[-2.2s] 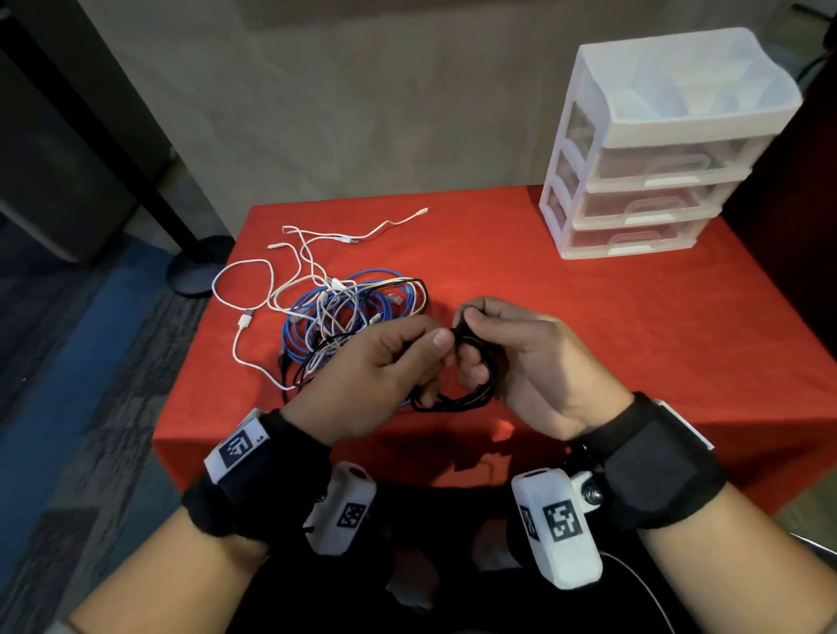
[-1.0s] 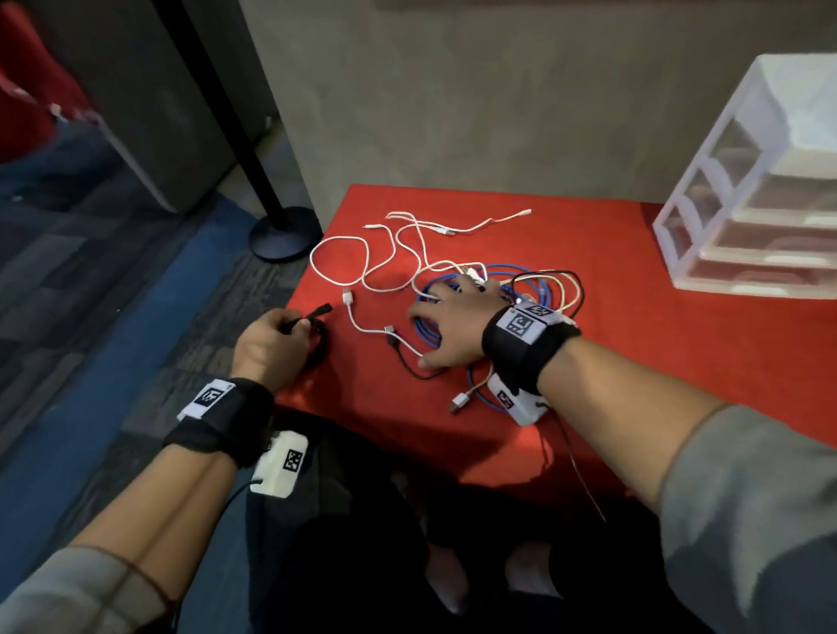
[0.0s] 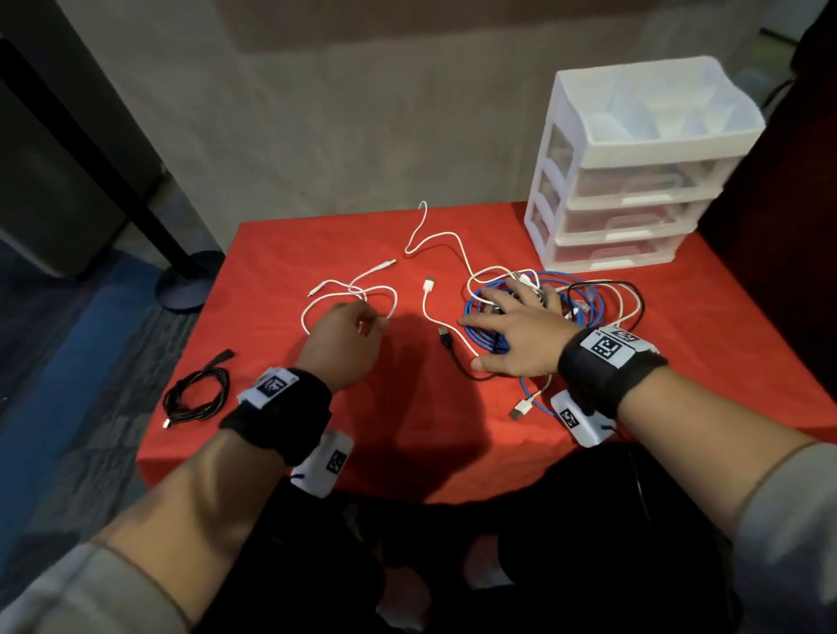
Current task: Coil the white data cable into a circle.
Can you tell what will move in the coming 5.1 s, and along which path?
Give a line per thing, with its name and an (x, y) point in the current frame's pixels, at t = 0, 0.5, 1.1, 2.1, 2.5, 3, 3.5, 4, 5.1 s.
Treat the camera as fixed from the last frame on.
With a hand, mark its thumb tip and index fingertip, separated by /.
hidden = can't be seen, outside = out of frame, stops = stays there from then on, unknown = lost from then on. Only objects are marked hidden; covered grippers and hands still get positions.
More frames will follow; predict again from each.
white data cable: (351, 294) (416, 317) (437, 251) (454, 298) (463, 303) (382, 329) (436, 343) (442, 336) (429, 352)
left hand: (382, 322)/(375, 329) (409, 319)/(403, 328) (275, 284)/(293, 305) (423, 256)/(413, 281) (402, 293)/(410, 315) (348, 238)/(358, 257) (406, 303)/(431, 337) (408, 344)/(437, 328) (399, 332)/(396, 318)
right hand: (469, 363)/(458, 315) (428, 308)/(430, 324) (603, 185)/(589, 203) (485, 269)/(491, 265) (506, 252)/(496, 260) (410, 399)/(417, 394) (442, 297)/(431, 319) (437, 295)/(418, 308) (406, 316)/(419, 342)

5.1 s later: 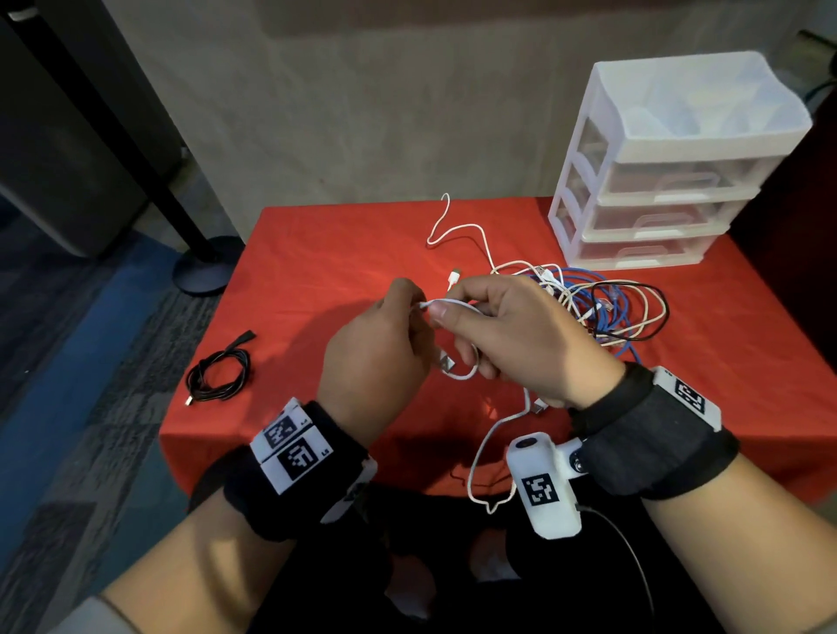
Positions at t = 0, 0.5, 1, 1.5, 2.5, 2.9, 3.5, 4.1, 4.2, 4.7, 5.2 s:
white data cable: (458, 340) (449, 338) (453, 337) (396, 308) (383, 320) (468, 333) (416, 332) (452, 359) (449, 362) (453, 357) (453, 350)
left hand: (427, 319)/(423, 305) (408, 295)/(425, 327) (435, 303)/(435, 330) (360, 263)/(378, 287) (358, 258)/(383, 276) (448, 337)/(459, 372) (386, 290)/(398, 318) (428, 332)/(437, 366) (422, 333)/(439, 362) (429, 329)/(428, 362) (428, 318)/(427, 351)
right hand: (437, 303)/(448, 330) (464, 300)/(453, 318) (492, 268)/(474, 284) (458, 324)/(450, 344) (429, 395)/(420, 406) (464, 332)/(473, 344) (479, 351)/(468, 353) (458, 356)/(450, 345) (453, 356)/(450, 356) (470, 345)/(461, 350) (461, 367)/(454, 366)

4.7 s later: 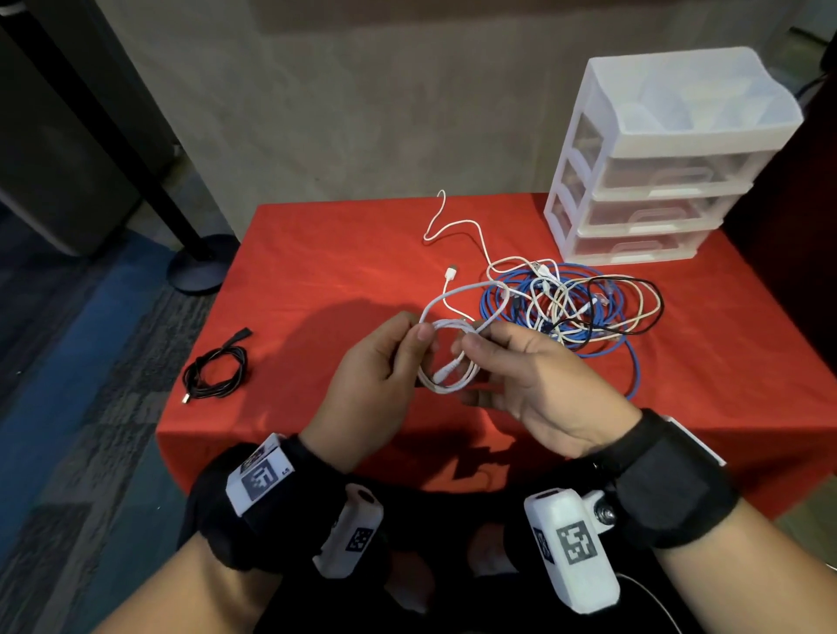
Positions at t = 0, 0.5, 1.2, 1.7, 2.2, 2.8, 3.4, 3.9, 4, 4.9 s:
white data cable: (450, 350) (451, 344) (435, 310) (437, 315) (447, 367) (442, 373) (449, 357) (461, 366) (465, 361) (363, 356)
left hand: (426, 323)/(426, 356) (425, 313)/(424, 345) (404, 290)/(425, 311) (405, 294)/(427, 309) (423, 301)/(444, 339) (429, 333)/(431, 356) (444, 335)/(444, 333) (444, 326)/(455, 354) (450, 324)/(464, 347) (354, 336)/(351, 349)
right hand: (467, 339)/(459, 344) (458, 361)/(451, 360) (487, 318)/(497, 309) (434, 359)/(425, 337) (432, 345)/(443, 342) (454, 335)/(457, 329) (457, 358)/(457, 331) (463, 334)/(466, 336) (473, 320)/(473, 327) (427, 346)/(420, 330)

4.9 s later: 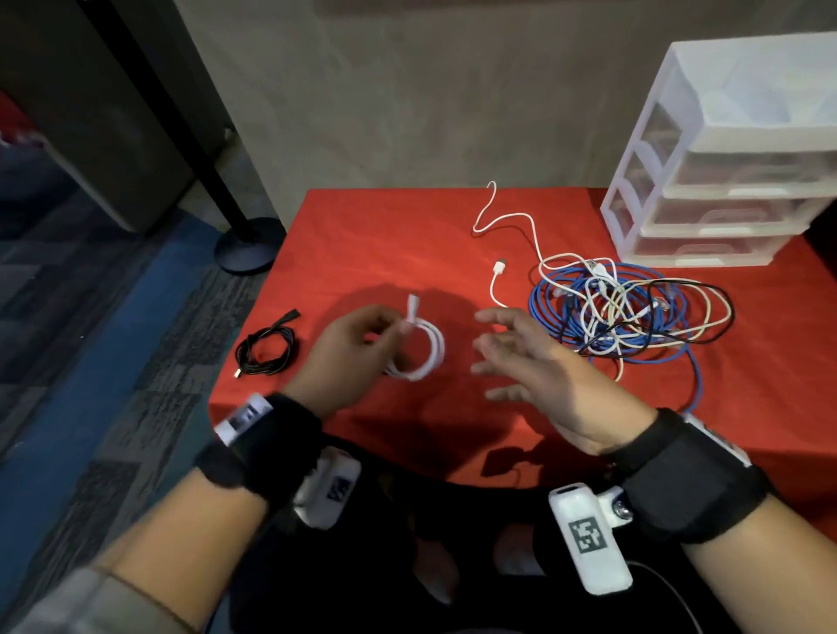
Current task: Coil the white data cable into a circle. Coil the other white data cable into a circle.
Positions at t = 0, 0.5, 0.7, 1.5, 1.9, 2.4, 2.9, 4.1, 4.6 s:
white data cable: (415, 345) (294, 289) stops
white data cable: (532, 230) (532, 230) (532, 230) (543, 245) (521, 289) (558, 240) (565, 205) (537, 118) (563, 206)
left hand: (405, 324)/(401, 337) (290, 279)/(280, 291) (278, 261)/(265, 280) (488, 313)/(487, 317) (449, 277)/(439, 280) (529, 231)/(535, 232) (567, 62)/(571, 70) (378, 116)/(372, 103) (535, 271)/(546, 304)
right hand: (481, 340)/(473, 323) (509, 372)/(496, 372) (534, 357)/(524, 364) (541, 365)/(555, 342) (558, 338)/(559, 338) (546, 366)/(553, 323) (557, 280)/(557, 275) (680, 147)/(647, 168) (643, 172)/(652, 179)

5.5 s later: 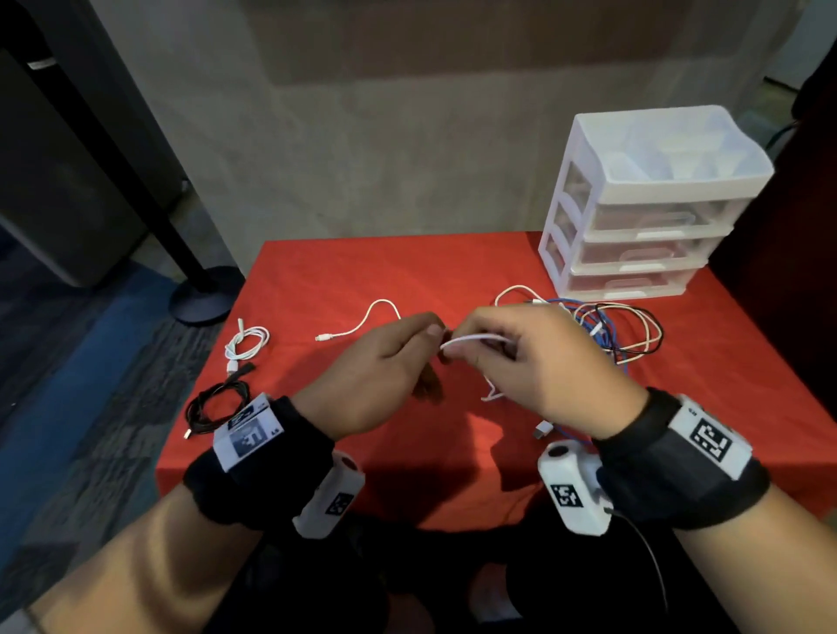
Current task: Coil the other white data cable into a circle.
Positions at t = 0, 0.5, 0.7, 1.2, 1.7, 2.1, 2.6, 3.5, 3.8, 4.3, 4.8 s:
white data cable: (464, 340) (467, 366) (468, 367) (463, 371) (459, 374) (453, 369) (406, 367) (390, 320) (390, 319) (421, 357) (386, 336)
left hand: (433, 325)/(439, 360) (434, 336)/(455, 359) (432, 368)/(458, 361) (442, 357)/(438, 372) (434, 334)/(454, 365) (435, 323)/(443, 339) (383, 295)/(403, 313) (366, 279)/(382, 284) (399, 320)/(412, 289) (406, 335)/(426, 366) (352, 293)/(366, 314)
right hand: (448, 347)/(460, 356) (461, 327)/(476, 333) (465, 331)/(477, 342) (452, 335)/(464, 338) (457, 343)/(468, 344) (478, 313)/(475, 323) (436, 406)/(448, 424) (439, 385)/(427, 400) (427, 428)/(425, 447) (468, 336)/(469, 357) (466, 377)/(460, 384)

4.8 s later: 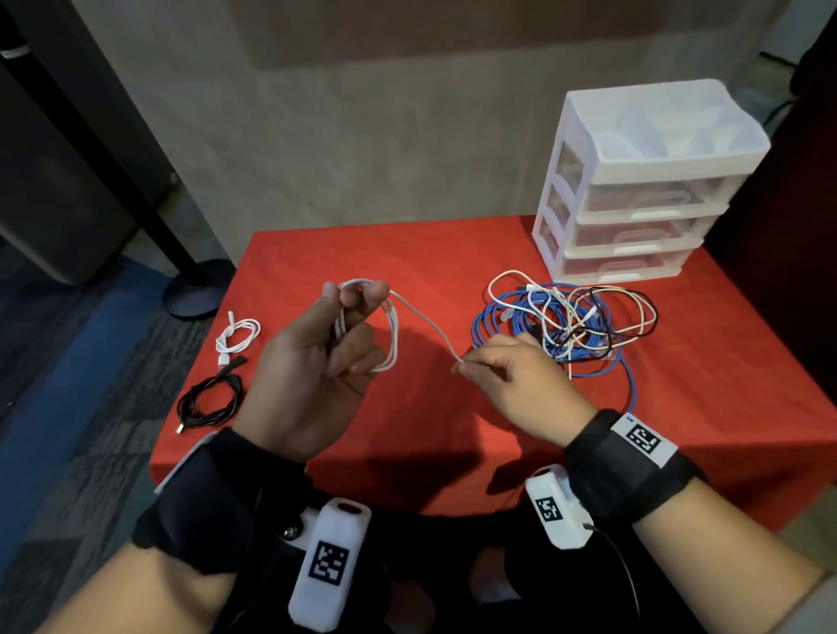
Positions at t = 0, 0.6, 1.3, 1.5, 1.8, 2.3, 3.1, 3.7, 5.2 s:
white data cable: (375, 324) (379, 314) (433, 338) (435, 342) (419, 323) (399, 316) (422, 316) (429, 400) (437, 376)
left hand: (338, 282)/(352, 302) (341, 282)/(352, 301) (396, 318)/(409, 350) (399, 313)/(417, 341) (378, 297)/(397, 326) (364, 288)/(384, 304) (383, 296)/(408, 314) (427, 325)/(446, 349) (425, 331)/(434, 352)
right hand: (458, 364)/(453, 371) (454, 351)/(460, 372) (436, 335)/(425, 330) (432, 341)/(433, 319) (457, 354)/(446, 343) (478, 326)/(462, 328) (443, 334)/(436, 346) (414, 364)/(420, 355) (447, 364)/(443, 323)

